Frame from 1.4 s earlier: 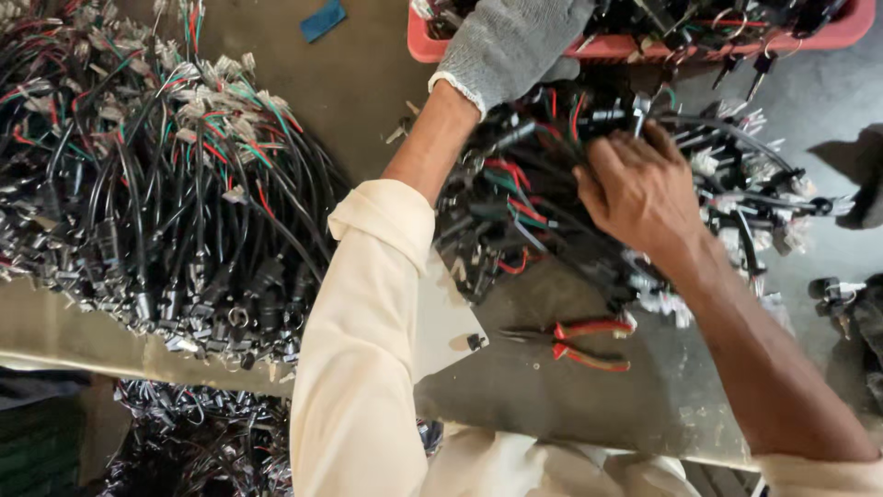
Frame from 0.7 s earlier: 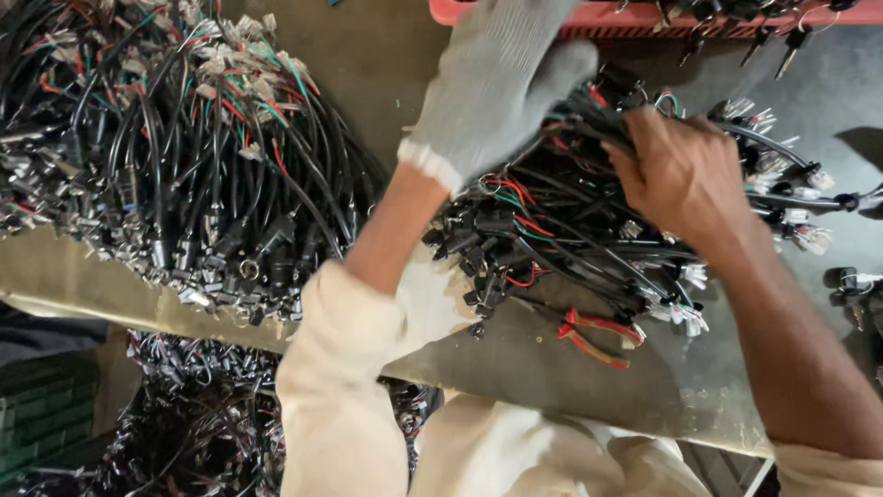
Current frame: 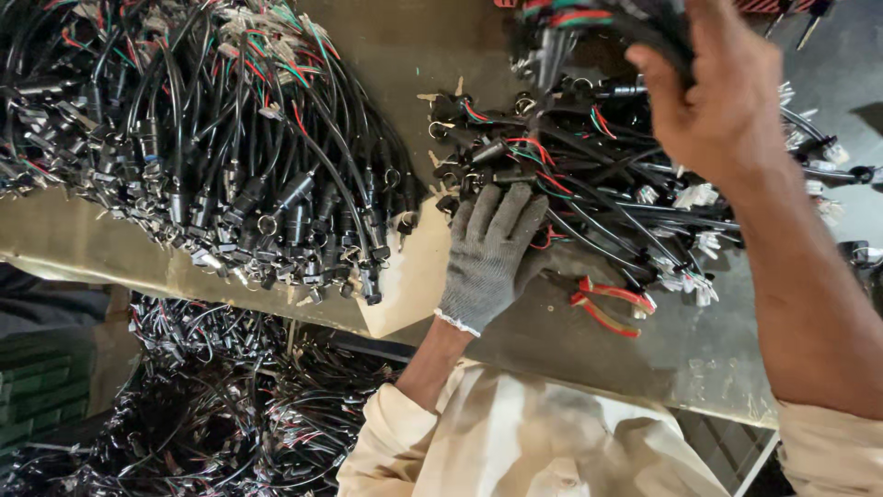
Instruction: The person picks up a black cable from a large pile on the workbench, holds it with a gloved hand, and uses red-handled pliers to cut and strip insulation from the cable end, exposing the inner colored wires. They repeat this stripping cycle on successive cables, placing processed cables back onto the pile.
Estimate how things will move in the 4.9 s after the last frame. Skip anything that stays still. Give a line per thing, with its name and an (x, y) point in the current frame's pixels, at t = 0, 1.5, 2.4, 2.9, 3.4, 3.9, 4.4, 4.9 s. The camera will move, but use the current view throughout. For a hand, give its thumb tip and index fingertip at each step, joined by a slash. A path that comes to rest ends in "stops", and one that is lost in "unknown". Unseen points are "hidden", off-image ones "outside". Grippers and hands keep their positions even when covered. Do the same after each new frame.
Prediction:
black cable with key switch: hidden (650, 223) (501, 237) (739, 389) (543, 199) (469, 272) (502, 211) (517, 214)
left hand: (546, 261)/(540, 200) (616, 360)/(623, 309) (541, 267)/(558, 240) (688, 420)/(693, 412) (560, 279)/(579, 253) (584, 299)/(568, 270) (582, 290)/(574, 239) (583, 303)/(594, 259)
right hand: (655, 65)/(677, 29) (674, 247)/(627, 230) (593, 295)/(596, 262) outside/(870, 380) (592, 292)/(576, 279) (600, 291)/(593, 258) (593, 296)/(583, 274) (582, 304)/(568, 305)

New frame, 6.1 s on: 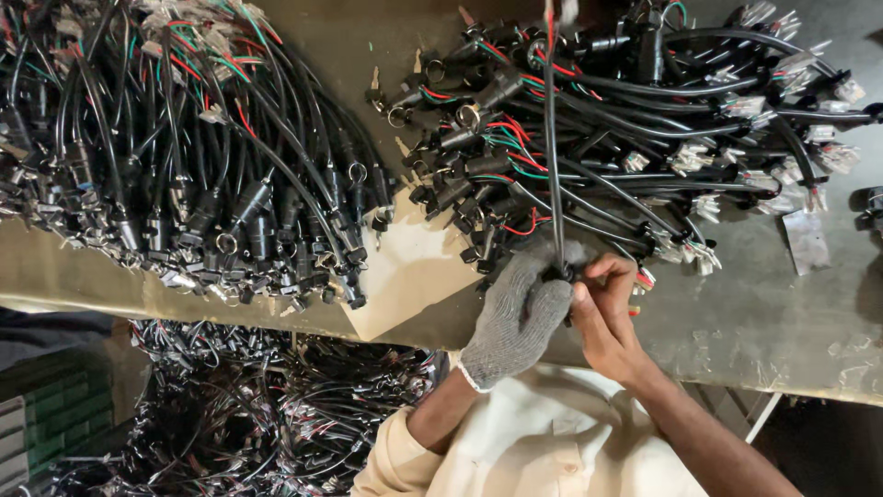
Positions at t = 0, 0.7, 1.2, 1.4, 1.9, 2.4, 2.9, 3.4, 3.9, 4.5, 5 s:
red-handled pliers: (637, 287) (637, 287) (567, 281) (618, 273) (582, 302) (590, 309) (581, 316) (593, 308) (574, 316) (575, 312) (559, 283)
black cable with key switch: (553, 173) (522, 166) (528, 181) (563, 178) (640, 230) (621, 234) (626, 205) (630, 218) (615, 217) (631, 278) (290, 179)
left hand: (563, 289)/(562, 255) (564, 281)/(557, 251) (521, 289)/(522, 271) (522, 312)/(529, 287) (527, 317)/(536, 275) (559, 369)/(547, 281) (555, 348)/(538, 276) (547, 315)/(542, 263) (532, 311)/(530, 253) (555, 348)/(556, 278) (326, 284)/(278, 241)
right hand: (580, 294)/(592, 275) (567, 278)/(583, 264) (558, 301)/(587, 265) (632, 299)/(624, 259) (564, 308)/(562, 283) (573, 315)/(571, 289) (563, 328)/(566, 295) (577, 317)/(596, 303) (551, 328)/(572, 306) (548, 323)/(543, 293) (551, 282)/(571, 243)

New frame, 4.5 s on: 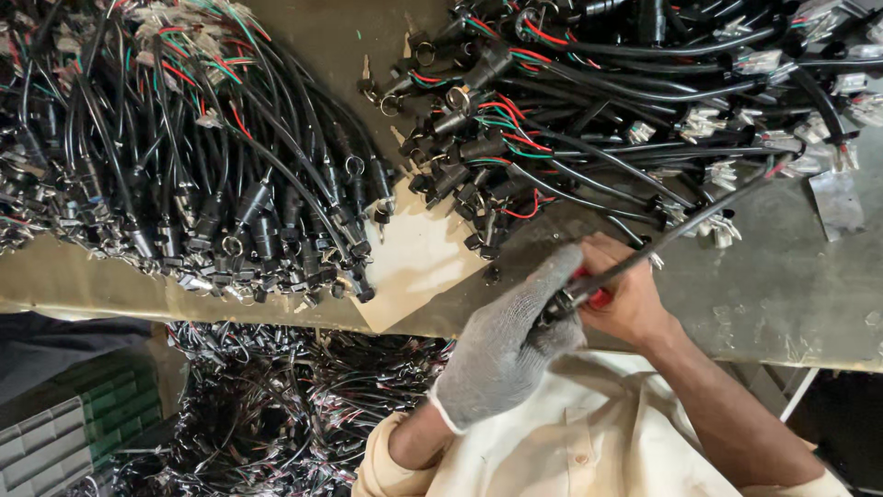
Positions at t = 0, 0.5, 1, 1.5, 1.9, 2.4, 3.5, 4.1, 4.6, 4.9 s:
red-handled pliers: (590, 290) (568, 260) (575, 279) stops
black cable with key switch: (648, 250) (282, 169) hidden hidden hidden hidden hidden hidden hidden hidden
black cable with key switch: hidden hidden (586, 128) (616, 150) (658, 163) (653, 229) (715, 391) (600, 174) (466, 299) (462, 270)
left hand: (568, 329)/(565, 254) (327, 275)/(277, 234) (486, 242)/(453, 185) (528, 195)/(528, 121) (555, 286)/(550, 195) (608, 337)/(605, 325) (712, 433)/(710, 417) (544, 313)/(578, 299) (581, 311)/(556, 275) (589, 302)/(560, 271)
right hand: (565, 304)/(557, 272) (564, 260)/(582, 217) (618, 134)/(616, 129) (659, 152)/(666, 143) (686, 163)/(691, 153) (665, 230)/(641, 223) (756, 438)/(707, 345) (593, 278)/(582, 237) (587, 318)/(598, 262) (603, 289)/(591, 254)

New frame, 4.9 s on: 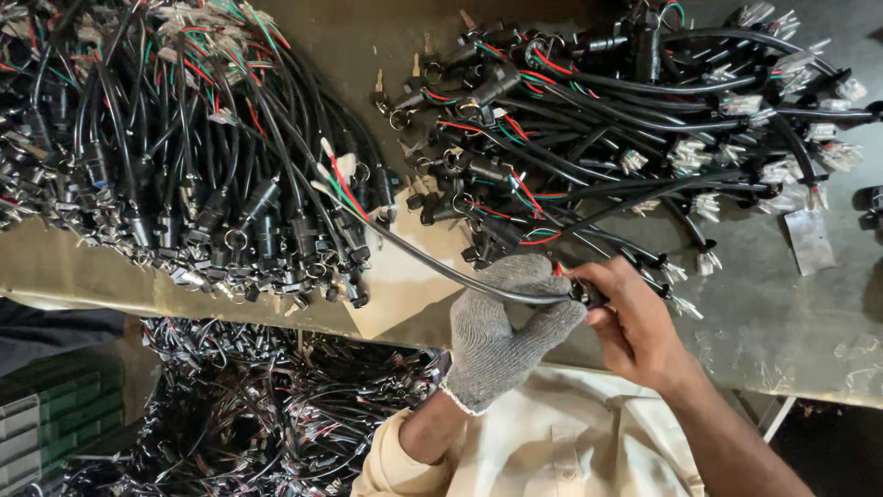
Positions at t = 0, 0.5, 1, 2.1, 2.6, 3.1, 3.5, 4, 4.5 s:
red-handled pliers: (563, 275) (563, 275) (563, 275) (569, 281) (610, 303) (599, 307) (588, 316) stops
black cable with key switch: (455, 276) (473, 233) (489, 236) (576, 193) (663, 243) (623, 238) (596, 206) (606, 206) (626, 271)
left hand: (574, 313)/(548, 281) (572, 309)/(555, 263) (577, 338)/(591, 296) (545, 330)/(552, 297) (594, 361)/(571, 277) (567, 358)/(548, 268) (557, 330)/(538, 274) (551, 330)/(539, 270) (561, 357)/(556, 285)
right hand: (586, 303)/(577, 270) (588, 321)/(568, 285) (568, 310)/(580, 320) (570, 304)/(583, 272) (600, 319)/(588, 274) (586, 316)/(581, 285) (581, 322)/(595, 304) (557, 340)/(581, 312) (553, 320)/(566, 298)

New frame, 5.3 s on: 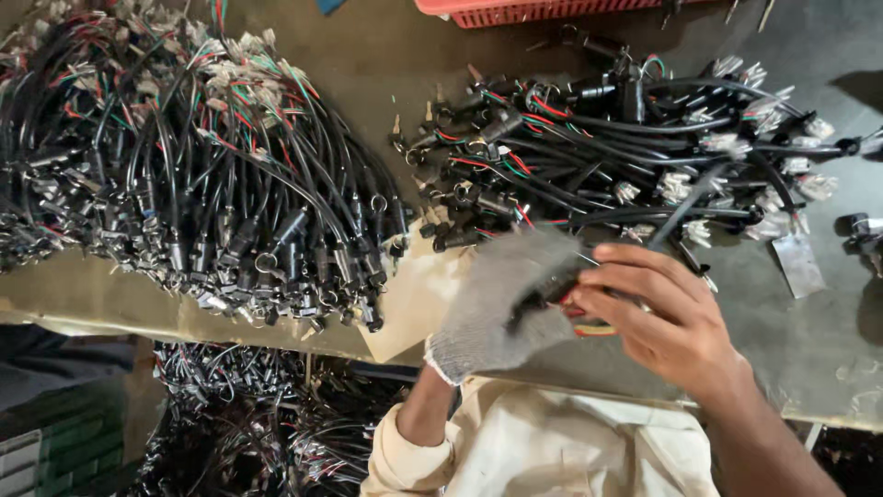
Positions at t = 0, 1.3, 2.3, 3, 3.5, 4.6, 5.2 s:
red-handled pliers: (579, 312) (579, 312) (579, 312) (579, 312) (579, 312) (579, 312) (599, 290)
black cable with key switch: (655, 240) (537, 283) (464, 288) (454, 320) (473, 295) (546, 212) (583, 203)
left hand: (565, 325)/(559, 262) (572, 361)/(567, 316) (555, 302)/(551, 275) (571, 326)/(553, 307) (569, 317)/(565, 281) (563, 309)/(570, 278) (541, 333)/(543, 303)
right hand: (606, 300)/(585, 291) (621, 327)/(621, 278) (567, 329)/(566, 313) (584, 324)/(575, 287) (581, 321)/(562, 304) (574, 313)/(582, 289) (600, 331)/(602, 294)

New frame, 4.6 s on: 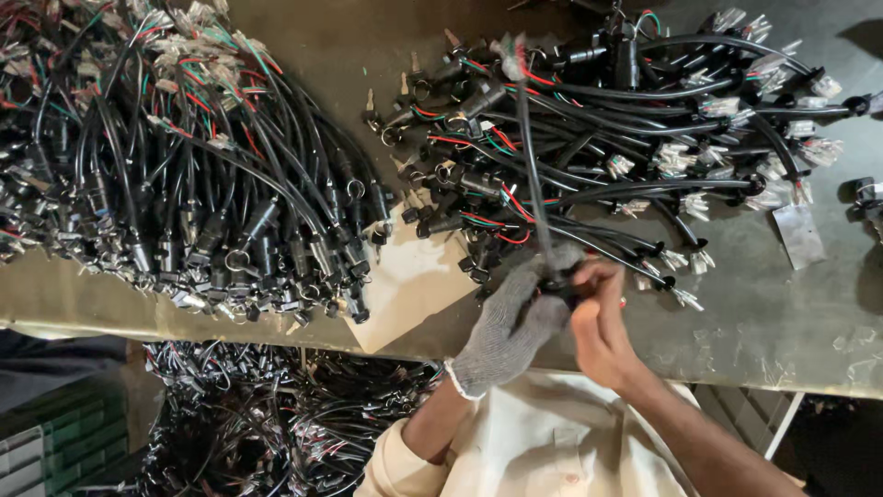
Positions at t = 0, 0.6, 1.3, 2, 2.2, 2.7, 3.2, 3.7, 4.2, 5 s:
red-handled pliers: (588, 273) (594, 285) (591, 312) (587, 321) (593, 324) (586, 324) (584, 328) (546, 301) (545, 311) hidden
black cable with key switch: (535, 193) (574, 186) (627, 252) (617, 204) (613, 205) (624, 208) (636, 282) (317, 182) hidden hidden
black cable with key switch: hidden hidden hidden hidden hidden hidden hidden hidden (631, 239) (586, 352)
left hand: (555, 300)/(561, 266) (532, 327)/(533, 295) (556, 371)/(549, 297) (555, 341)/(527, 280) (559, 343)/(534, 283) (550, 321)/(537, 281) (564, 375)/(571, 305) (346, 305)/(303, 261) (506, 317)/(488, 242) (582, 345)/(602, 310)
right hand: (566, 299)/(574, 271) (594, 318)/(596, 278) (573, 313)/(581, 286) (576, 328)/(595, 307) (584, 334)/(599, 308) (567, 333)/(585, 311) (549, 337)/(552, 305) (521, 314)/(546, 256) (576, 290)/(563, 283) (577, 407)/(540, 368)

